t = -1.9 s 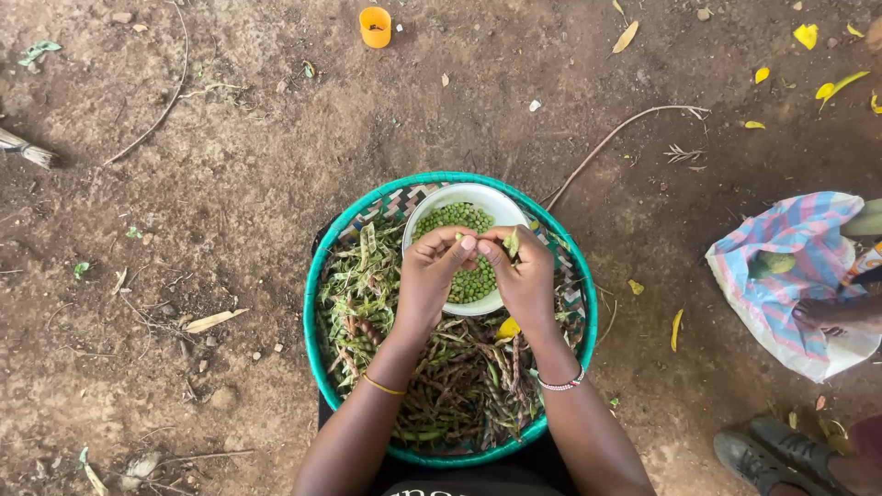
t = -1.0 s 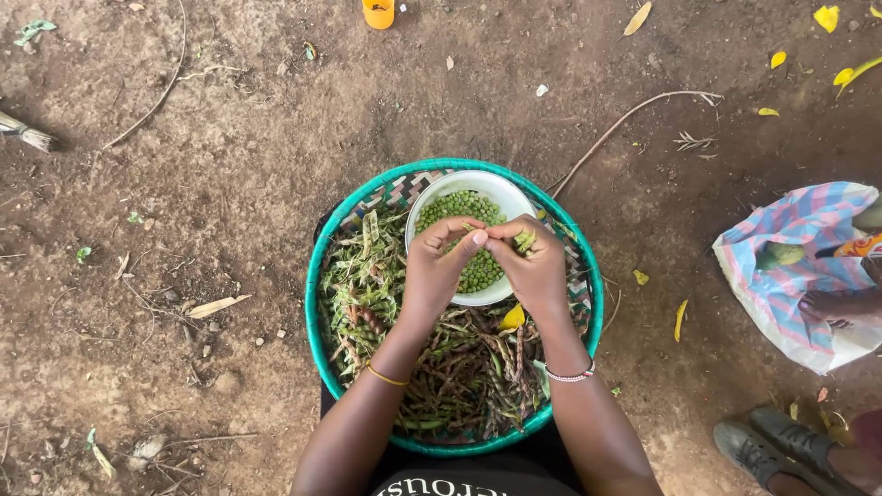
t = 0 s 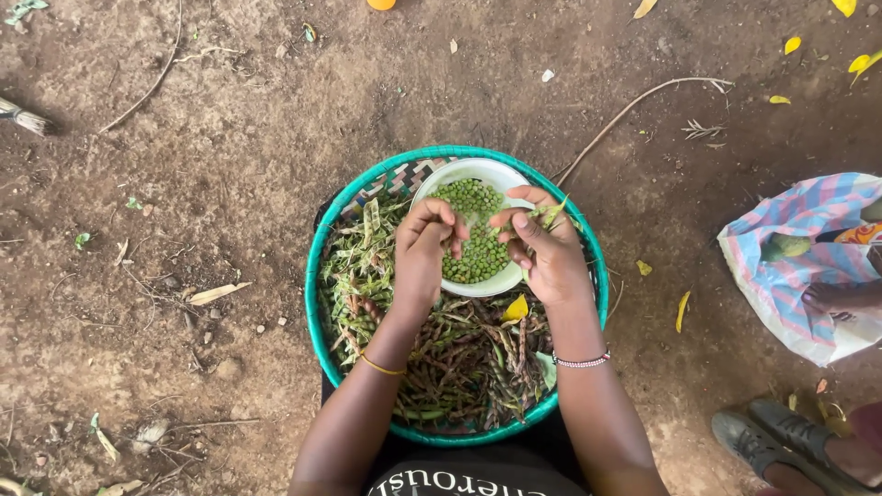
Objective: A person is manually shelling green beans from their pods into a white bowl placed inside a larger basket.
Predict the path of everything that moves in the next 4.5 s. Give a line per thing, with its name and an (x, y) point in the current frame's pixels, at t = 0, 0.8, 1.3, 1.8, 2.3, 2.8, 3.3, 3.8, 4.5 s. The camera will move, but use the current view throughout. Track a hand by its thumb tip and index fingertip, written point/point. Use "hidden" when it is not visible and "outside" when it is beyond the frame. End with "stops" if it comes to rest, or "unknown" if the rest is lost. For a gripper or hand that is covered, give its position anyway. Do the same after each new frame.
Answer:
green bean pod: (515, 220) (494, 222) (494, 221) (497, 235) (501, 236) (488, 219) stops
left hand: (446, 225)/(450, 225) (468, 212)/(480, 232) (494, 223)/(498, 223) (486, 221)/(497, 231) (497, 229)/(500, 231) (477, 229)/(479, 232) (470, 217)/(479, 228) (468, 223)/(482, 221) (472, 215)/(479, 211)
right hand: (517, 217)/(513, 196) (524, 208)/(512, 211) (504, 217)/(499, 212) (509, 216)/(496, 222) (511, 217)/(499, 225) (492, 224)/(485, 214) (490, 231)/(483, 212) (507, 210)/(492, 211) (506, 207)/(495, 213)

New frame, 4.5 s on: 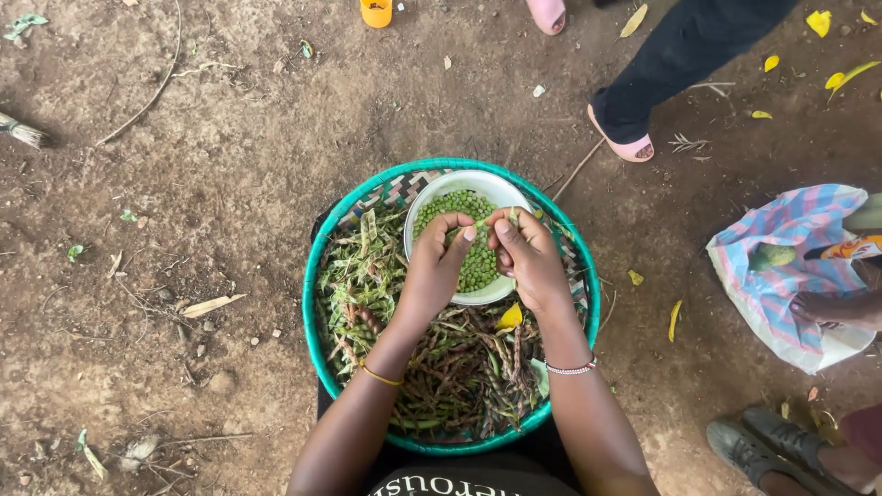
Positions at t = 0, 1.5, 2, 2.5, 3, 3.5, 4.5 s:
green bean pod: (482, 225) (477, 236) (473, 227) (449, 210) hidden hidden hidden
green bean pod: hidden hidden hidden (518, 222) (514, 242) (507, 232) (490, 231)
left hand: (467, 225)/(474, 222) (473, 233)/(478, 235) (462, 225)/(464, 222) (436, 218)/(453, 203) (449, 218)/(469, 230) (395, 289)/(397, 272) (492, 212)/(484, 210)
right hand: (500, 218)/(489, 224) (486, 234)/(482, 233) (500, 224)/(488, 211) (502, 226)/(488, 224) (500, 238)/(468, 237) (515, 226)/(484, 223) (499, 235)/(483, 235)

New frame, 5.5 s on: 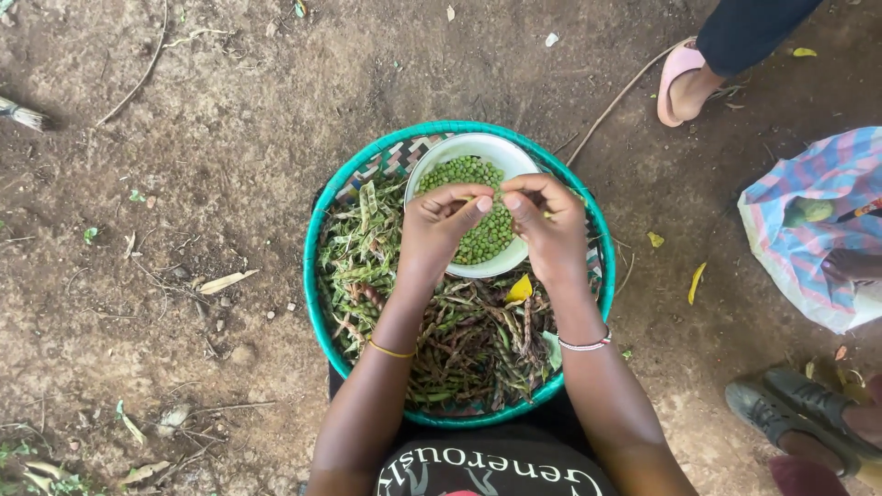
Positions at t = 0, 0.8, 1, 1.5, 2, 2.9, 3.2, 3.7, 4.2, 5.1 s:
green bean pod: (493, 201) (503, 207) (504, 216) (492, 200) (491, 205) (492, 201) (472, 228) hidden hidden hidden
curved pale green bean pod: hidden hidden (558, 207) (535, 214) (539, 210) (541, 207) (536, 218) (510, 211) hidden hidden
left hand: (491, 201)/(491, 193) (495, 204)/(503, 199) (494, 211)/(504, 211) (479, 199)/(484, 203) (475, 195)/(488, 207) (480, 194)/(491, 214) (446, 227)/(450, 239) (481, 265)/(474, 238) (505, 207)/(501, 197) (533, 256)/(522, 271)
right hand: (509, 196)/(504, 190) (512, 197)/(505, 194) (517, 202)/(511, 205) (491, 205)/(493, 196) (497, 214)/(495, 199) (499, 200)/(508, 195) (560, 179)/(513, 169) (532, 182)/(506, 167) (516, 191)/(499, 188) (570, 233)/(548, 252)

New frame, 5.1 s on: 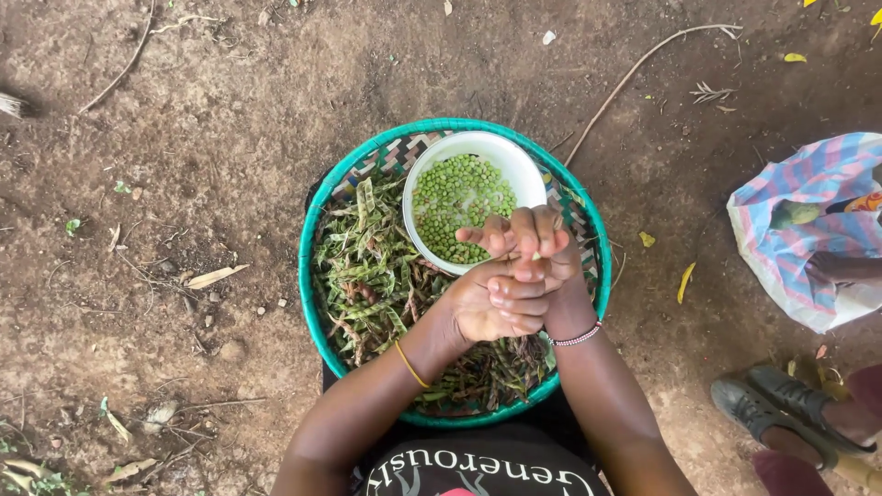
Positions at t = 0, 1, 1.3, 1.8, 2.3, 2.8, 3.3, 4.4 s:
curved pale green bean pod: hidden (507, 223) (511, 210) (495, 215) (489, 207) (485, 205) (480, 206) (489, 204)
left hand: (530, 258)/(520, 273) (406, 181)/(440, 181) (488, 224)/(483, 205) (492, 211)/(496, 207) (481, 210)/(482, 213) (471, 201)/(477, 208) (467, 198)/(473, 203) (482, 210)/(484, 195)
right hand: (568, 235)/(546, 254) (534, 205)/(514, 216) (528, 201)/(519, 193) (513, 204)/(506, 202) (490, 214)/(489, 201) (492, 212)/(485, 198) (474, 233)/(477, 195) (485, 215)/(484, 211)

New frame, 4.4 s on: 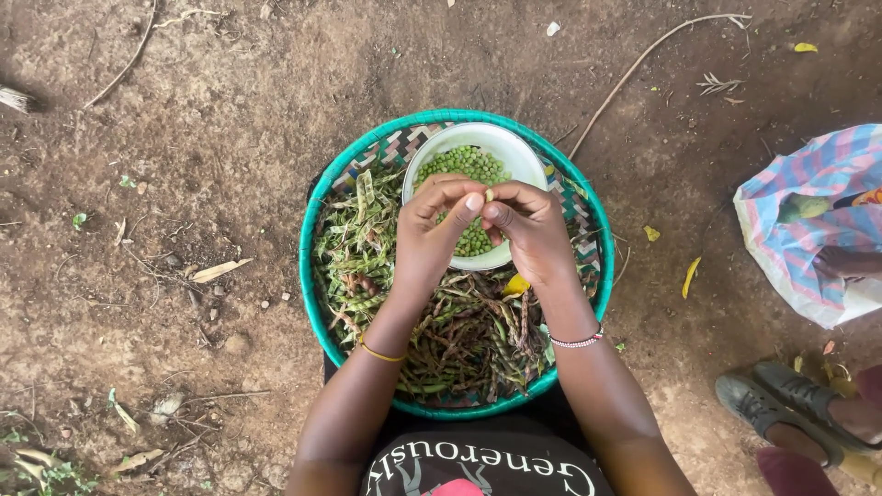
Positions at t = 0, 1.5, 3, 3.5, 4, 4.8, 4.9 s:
curved pale green bean pod: (488, 196) (477, 211) (494, 201) (511, 186) (500, 191) (489, 202) (489, 201)
left hand: (480, 202)/(483, 187) (465, 193)/(479, 208) (493, 206)/(488, 194) (465, 199)/(483, 197) (492, 199)/(496, 193) (483, 198)/(491, 203) (481, 197)/(489, 204)
right hand: (484, 207)/(483, 203) (467, 212)/(474, 215) (493, 198)/(494, 214) (518, 180)/(508, 191) (505, 197)/(505, 189) (493, 200)/(496, 195) (492, 203)/(493, 195)

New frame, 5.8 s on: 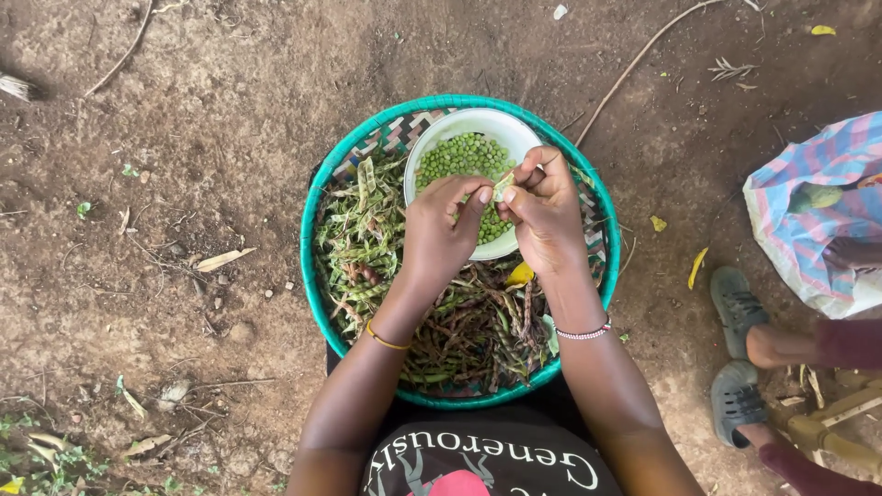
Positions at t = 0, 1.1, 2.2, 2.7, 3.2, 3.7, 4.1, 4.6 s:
brownish bean pod: hidden hidden hidden hidden hidden hidden (487, 275) (518, 281)
left hand: (485, 186)/(493, 180) (420, 164)/(438, 143) (435, 346)/(457, 343) (446, 343)/(433, 335) (407, 339)/(424, 341) (423, 365)/(425, 356) (443, 350)/(418, 348) (462, 334)/(470, 323)
right hand: (503, 188)/(526, 170) (473, 279)/(440, 276) (552, 333)/(539, 313) (493, 316)/(467, 291) (518, 341)/(503, 337) (443, 313)/(430, 282) (495, 289)/(483, 281) (537, 283)/(519, 302)

